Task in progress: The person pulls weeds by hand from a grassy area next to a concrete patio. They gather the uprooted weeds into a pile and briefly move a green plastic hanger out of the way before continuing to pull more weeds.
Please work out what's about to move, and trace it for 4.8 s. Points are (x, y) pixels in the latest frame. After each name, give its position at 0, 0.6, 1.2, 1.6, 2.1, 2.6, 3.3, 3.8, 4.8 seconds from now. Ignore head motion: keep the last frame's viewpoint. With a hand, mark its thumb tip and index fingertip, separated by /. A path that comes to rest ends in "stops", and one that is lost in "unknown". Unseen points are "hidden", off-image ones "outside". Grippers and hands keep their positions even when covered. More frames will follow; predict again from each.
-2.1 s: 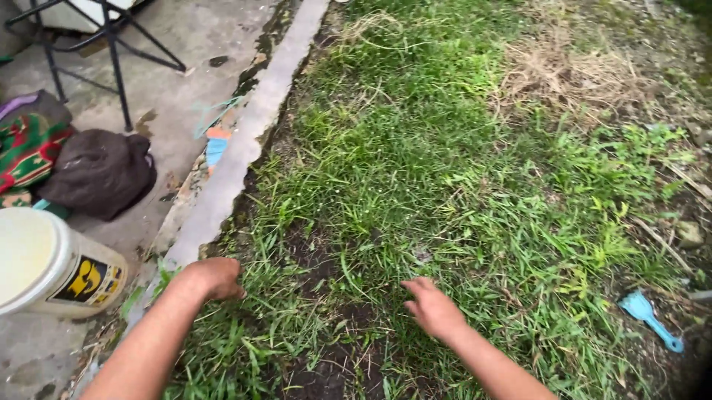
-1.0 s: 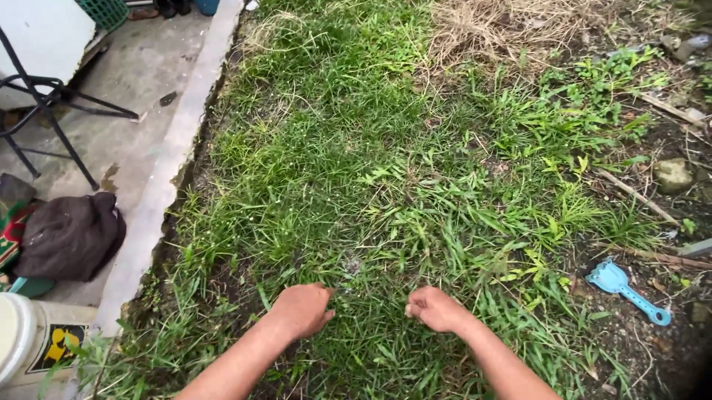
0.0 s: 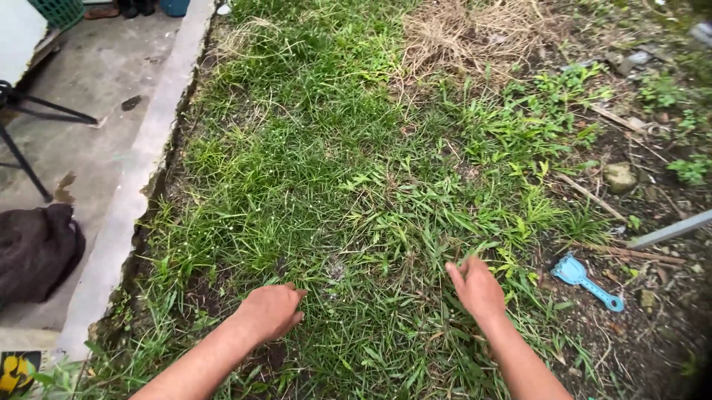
small leafy weed sprig: (458, 258) (435, 294) (436, 299) (406, 282) (368, 300) (355, 283) (354, 288) (289, 292) (187, 331)
left hand: (303, 316)/(304, 294) (332, 326)/(344, 306) (316, 325)/(328, 307) (347, 320)/(358, 281) (354, 316)/(351, 324) (349, 301)/(342, 318) (341, 300)/(347, 289) (293, 291)/(295, 307) (197, 367)/(192, 340)
right hand: (449, 265)/(460, 277) (434, 299)/(434, 310) (437, 318)/(442, 320) (399, 313)/(398, 312) (375, 305)/(374, 308) (358, 284)/(358, 289) (375, 282)/(375, 278) (372, 280)/(369, 269) (378, 304)/(375, 306)

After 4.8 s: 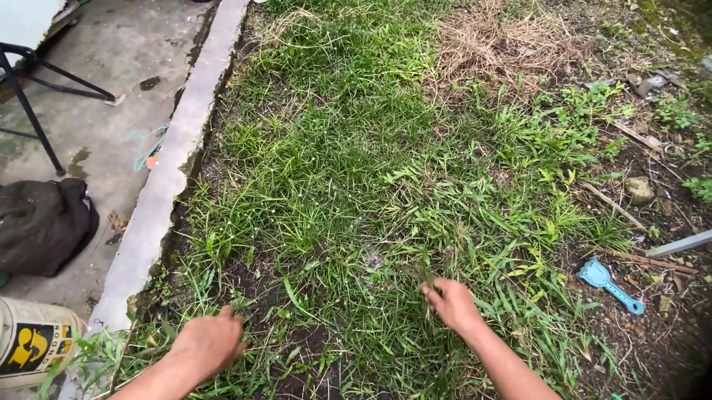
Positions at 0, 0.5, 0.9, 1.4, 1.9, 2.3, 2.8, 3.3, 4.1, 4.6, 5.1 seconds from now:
thin grass tuft with roots: (427, 283) (415, 277) (401, 278) (369, 271) (268, 283) hidden hidden hidden hidden hidden hidden
long-stemmed weed: hidden hidden hidden hidden hidden hidden (453, 262) (445, 254) (395, 289) (361, 294) (285, 288)
left hand: (246, 343)/(239, 317) (402, 302)/(396, 250) (405, 289)/(409, 286) (370, 276)/(372, 278) (269, 294)/(264, 300) (274, 289)/(267, 268) (331, 295)/(330, 280) (368, 308)/(370, 293) (390, 300)/(397, 292) (357, 284)/(370, 284) (293, 291)/(282, 290)
right hand: (424, 293)/(419, 294) (403, 281)/(394, 278) (404, 297)/(398, 258) (387, 298)/(377, 257) (371, 290)/(362, 271) (436, 270)/(432, 260) (432, 307)/(448, 290) (442, 295)/(442, 287) (404, 285)/(390, 273) (374, 305)/(361, 288) (375, 300)/(367, 282)

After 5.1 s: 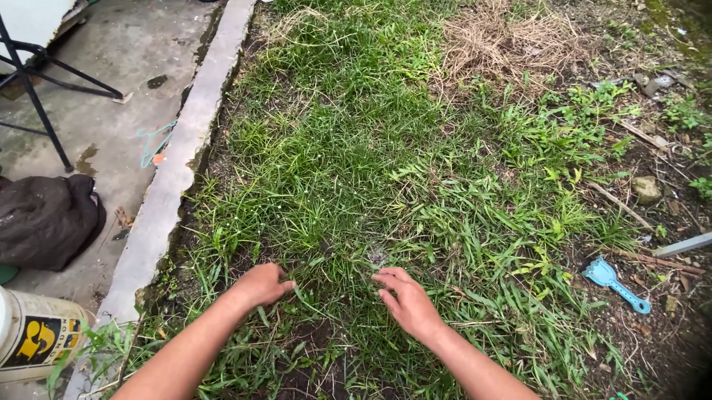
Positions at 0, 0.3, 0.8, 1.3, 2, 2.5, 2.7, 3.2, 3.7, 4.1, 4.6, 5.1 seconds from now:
tuft of green grass blades: hidden hidden hidden hidden (414, 268) (369, 263) (346, 262) (280, 300) (251, 315) hidden hidden hidden
left hand: (298, 286)/(286, 285) (307, 253)/(301, 224) (425, 280)/(428, 257) (441, 266)/(462, 229) (409, 268)/(407, 277) (354, 274)/(349, 276) (328, 271)/(328, 272) (282, 284)/(281, 292) (243, 304)/(246, 298) (343, 294)/(350, 278) (315, 286)/(310, 296) (261, 288)/(257, 290)
right hand: (379, 296)/(372, 278) (454, 274)/(448, 259) (509, 329)/(507, 316) (480, 327)/(478, 313) (465, 325)/(466, 321) (475, 311)/(466, 303) (474, 265)/(474, 260) (463, 306)/(457, 290) (457, 308)/(453, 294) stops

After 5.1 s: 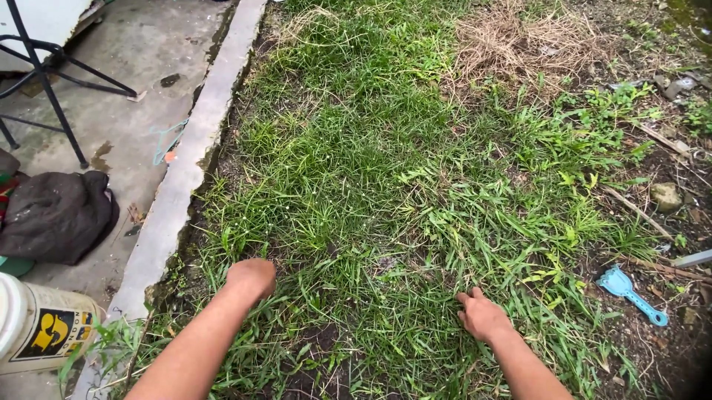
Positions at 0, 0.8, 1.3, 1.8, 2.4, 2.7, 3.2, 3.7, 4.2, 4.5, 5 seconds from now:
large bundle of green weeds with a twig: (184, 353) (184, 353) (184, 353) (184, 353) (80, 364) (103, 345) (141, 269) (422, 251) outside outside outside
left hand: (264, 288)/(261, 289) (255, 308)/(259, 310) (245, 283)/(233, 292) (115, 367)/(91, 352) (167, 381)/(143, 393) (181, 349)/(159, 359) (210, 262)/(190, 259) (427, 275)/(381, 230) outside/(698, 398) outside outside
right hand: (462, 315)/(457, 296) (461, 316)/(457, 299) (461, 299)/(463, 289) (312, 303)/(315, 265) (172, 337)/(206, 300) (172, 322)/(214, 304) (221, 237)/(258, 243) (444, 222)/(464, 225) outside outside outside

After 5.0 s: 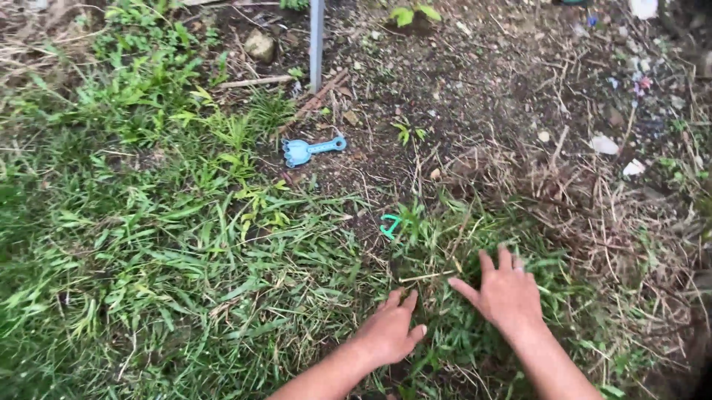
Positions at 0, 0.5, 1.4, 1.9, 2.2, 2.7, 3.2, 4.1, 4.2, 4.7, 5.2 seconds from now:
green plastic hanger: (390, 227) (388, 230) (521, 167) (482, 221) (354, 156) (453, 67) (422, 121) stops
tangled clump of dry and green weeds: hidden hidden hidden hidden hidden hidden (348, 301) (312, 320) (316, 320) (358, 302) (465, 279)
left hand: (425, 332)/(413, 289) (352, 360)/(358, 324) (384, 286)/(384, 255) (370, 248)/(388, 252) (302, 230)/(320, 232) (313, 234)/(309, 212) (297, 294)/(287, 268) (250, 327)/(239, 275) (281, 325)/(276, 276) (318, 304)/(317, 289) (303, 304)/(297, 269)
right hand: (448, 282)/(482, 250) (398, 225)/(397, 217) (616, 190)/(642, 166) (606, 208)/(590, 194) (531, 224)/(557, 186) (399, 119)/(423, 106) (381, 304)/(359, 291) (342, 323)/(328, 277) (335, 314)/(327, 281) (405, 271)/(395, 249) (554, 226)/(563, 207)

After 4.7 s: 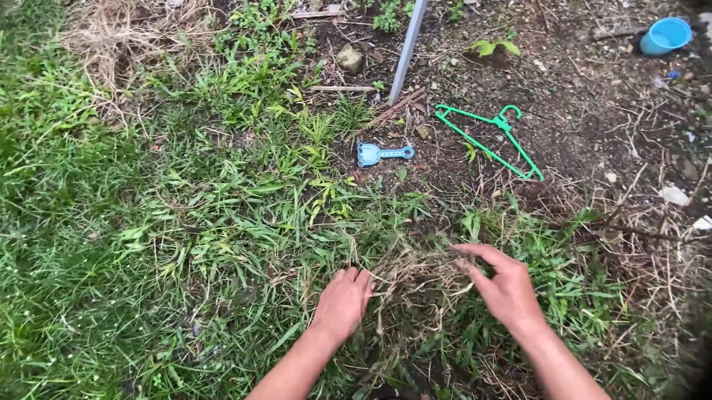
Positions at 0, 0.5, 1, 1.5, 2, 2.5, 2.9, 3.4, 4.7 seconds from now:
tangled clump of dry and green weeds: (421, 287) (525, 283) (568, 313) stops
handful of long grass stalks: hidden hidden (420, 273) (420, 273) (529, 257) hidden hidden hidden hidden
handful of broad-bladed weeds: hidden hidden hidden hidden hidden (404, 256) (407, 240) (570, 245) (569, 304)
left hand: (371, 290)/(369, 277) (361, 285)/(360, 252) (289, 298)/(286, 272) (363, 312)/(378, 276) (303, 321)/(326, 288) (301, 313)/(319, 287) (292, 318)/(315, 289) (296, 314)/(317, 288) (319, 319)/(315, 292)
right hand: (464, 270)/(457, 248) (622, 252)/(634, 235) (492, 249)/(493, 220) (452, 310)/(434, 279) (616, 261)/(614, 243) (517, 252)/(515, 231) (437, 264)/(434, 262) (680, 236)/(709, 226) (395, 323)/(379, 312)

